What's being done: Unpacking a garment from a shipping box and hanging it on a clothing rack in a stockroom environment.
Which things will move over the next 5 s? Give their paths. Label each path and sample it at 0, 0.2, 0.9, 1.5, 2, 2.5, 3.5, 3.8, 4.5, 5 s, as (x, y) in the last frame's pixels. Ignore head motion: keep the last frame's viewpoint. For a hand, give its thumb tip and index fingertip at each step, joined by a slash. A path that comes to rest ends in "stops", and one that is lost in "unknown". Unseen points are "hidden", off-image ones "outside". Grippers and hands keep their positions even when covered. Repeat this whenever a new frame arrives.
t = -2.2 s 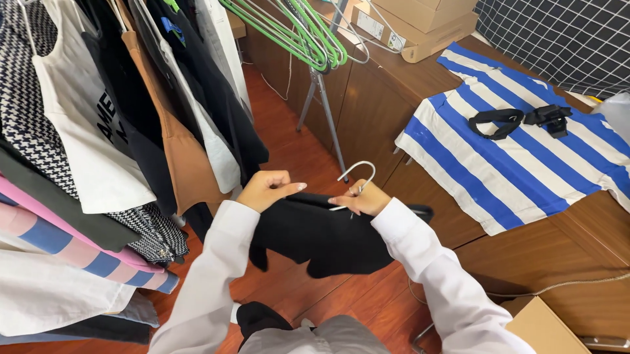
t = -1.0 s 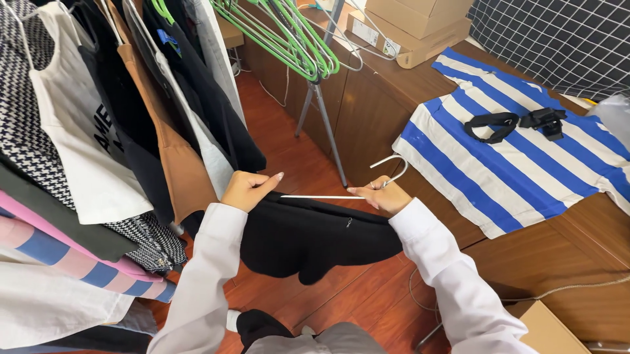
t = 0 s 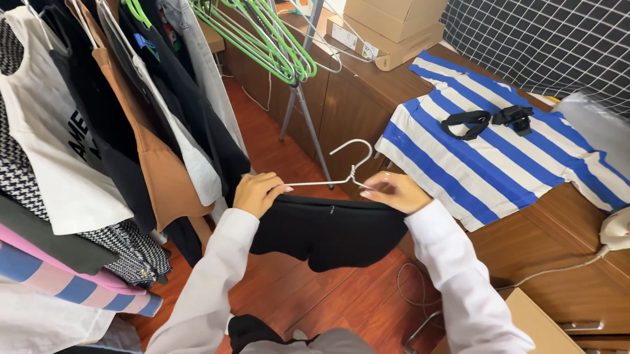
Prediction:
black shorts: (325, 230) (330, 227) (324, 201) (239, 117) (204, 91) (193, 86) hidden hidden hidden hidden
white wire hanger: (349, 183) (348, 177) (295, 129) (222, 39) (172, 7) (168, 14) hidden hidden hidden hidden
left hand: (290, 186)/(279, 193) (289, 183)/(277, 191) (240, 148)/(243, 149) (196, 81)/(193, 75) (194, 83)/(194, 83) (180, 79)/(180, 82) (355, 176)/(362, 181) (409, 228)/(411, 237) outside outside
right hand: (362, 196)/(362, 185) (393, 205)/(389, 199) (341, 167)/(338, 173) (262, 84)/(256, 90) (207, 53)/(203, 59) (231, 62)/(230, 62) outside outside unknown

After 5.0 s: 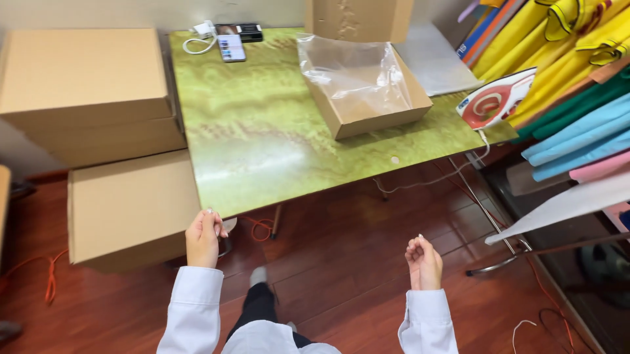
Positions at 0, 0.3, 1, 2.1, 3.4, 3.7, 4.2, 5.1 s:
clear plastic bag: (352, 75) (352, 75) (352, 75) (352, 85) (359, 90) (357, 89) (345, 88) (359, 71)
left hand: (212, 214)/(222, 224) (235, 164)/(241, 175) (274, 103)/(281, 111) (346, 82)/(332, 76) (317, 112)/(309, 120) (303, 111)/(303, 117) (284, 109)/(285, 113) (378, 77)/(362, 84)
right hand: (420, 238)/(415, 244) (433, 207)/(434, 215) (424, 135)/(422, 142) (396, 115)/(400, 110) (420, 86)/(416, 80) (423, 80)/(421, 78) (415, 83)/(413, 85) (392, 77)/(396, 88)

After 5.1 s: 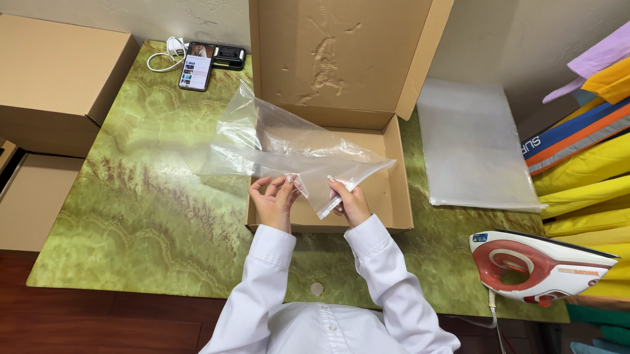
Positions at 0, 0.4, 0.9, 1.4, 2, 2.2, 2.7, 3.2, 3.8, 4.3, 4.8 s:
clear plastic bag: (290, 152) (290, 152) (289, 152) (283, 148) (285, 160) (284, 165) (286, 197) (263, 232) (262, 227) (278, 245) (403, 202)
left hand: (290, 178)/(266, 179) (310, 195)/(314, 207) (304, 196)/(310, 208) (211, 186)/(209, 202) (216, 203)/(216, 208) (193, 186)/(235, 190) (203, 201)/(212, 215) (184, 279)/(191, 262) (156, 296)/(154, 303) (178, 269)/(201, 269) (319, 197)/(323, 178)
right hand: (329, 179)/(331, 196) (310, 202)/(318, 216) (312, 191)/(315, 210) (374, 162)/(371, 176) (375, 161)/(372, 168) (372, 161)/(371, 168) (369, 217)/(372, 220) (355, 274)/(352, 264) (327, 243)/(330, 240) (345, 253)/(347, 238) (507, 190)/(514, 172)

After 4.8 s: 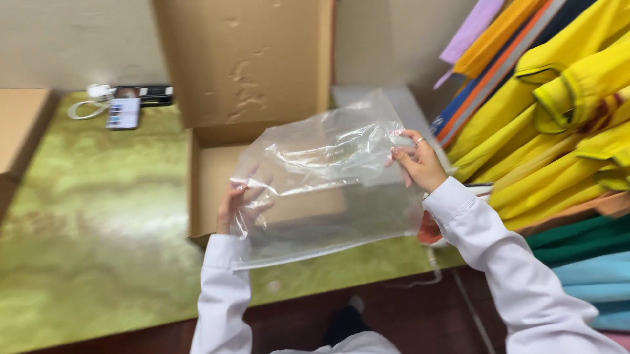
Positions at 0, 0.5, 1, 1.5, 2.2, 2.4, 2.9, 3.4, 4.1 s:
clear plastic bag: (325, 182) (408, 141) (394, 121) (381, 132) stops
left hand: (245, 188)/(247, 173) (374, 118)/(381, 113) (360, 126)/(354, 123) (358, 154)/(354, 155) (356, 154)/(348, 146) (381, 152)/(376, 141) (389, 159)/(380, 149) (389, 152)/(373, 146) (368, 127)/(358, 121)
right hand: (395, 150)/(397, 136) (472, 123)/(477, 94) (455, 125)/(463, 105) (431, 145)/(436, 142) (436, 153)/(443, 152) (436, 140)/(438, 136) (412, 149)/(412, 136) (415, 143)/(421, 132) (384, 131)/(380, 118)

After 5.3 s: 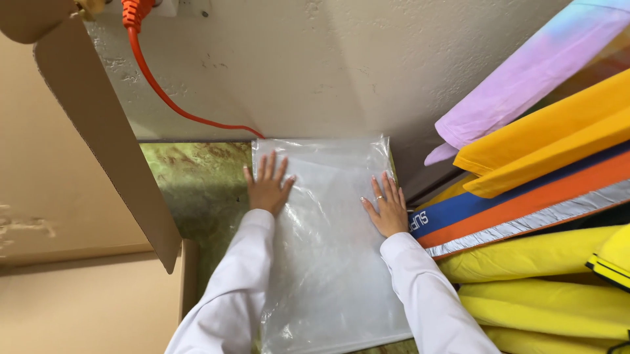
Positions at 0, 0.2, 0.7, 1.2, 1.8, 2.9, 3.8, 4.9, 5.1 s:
left hand: (296, 178)/(287, 159) (283, 173)/(271, 155) (282, 171)/(271, 152) (280, 170)/(270, 151) (280, 171)/(270, 153) (280, 174)/(272, 157) (291, 236)/(284, 214) (290, 300)/(280, 273) (268, 295)/(267, 268)
right hand: (362, 201)/(372, 179) (362, 200)/(373, 180) (330, 170)/(337, 150) (357, 161)/(375, 147) (341, 166)/(356, 145) (370, 206)/(384, 186) (379, 242)/(390, 221) (381, 271)/(395, 249) (392, 277)/(402, 251)

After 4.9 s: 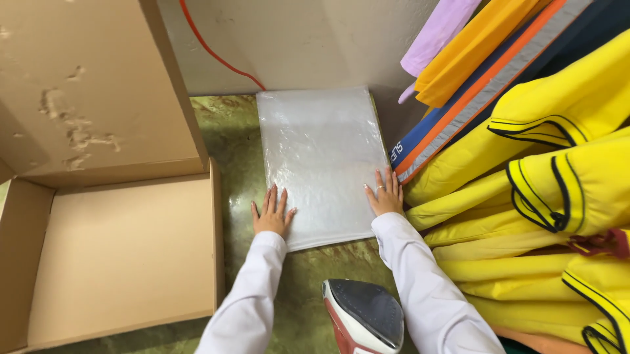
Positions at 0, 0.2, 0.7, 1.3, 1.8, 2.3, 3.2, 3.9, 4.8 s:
cardboard box with hinged lid: (118, 226) (118, 226) (118, 226) (170, 197) (198, 181) (155, 199) (156, 199) (196, 170) (201, 179)
left hand: (294, 208)/(286, 191) (277, 205)/(275, 186) (130, 179)/(121, 162) outside (31, 190)/(31, 191) outside outside outside (3, 300)/(10, 277)
right hand: (366, 188)/(376, 171) (374, 192)/(382, 172) (378, 193)/(378, 174) (308, 224)/(313, 195) (207, 172)/(241, 126) (51, 173)/(105, 117) (76, 245)/(118, 194) (219, 237)/(240, 230) (215, 267)/(211, 251)

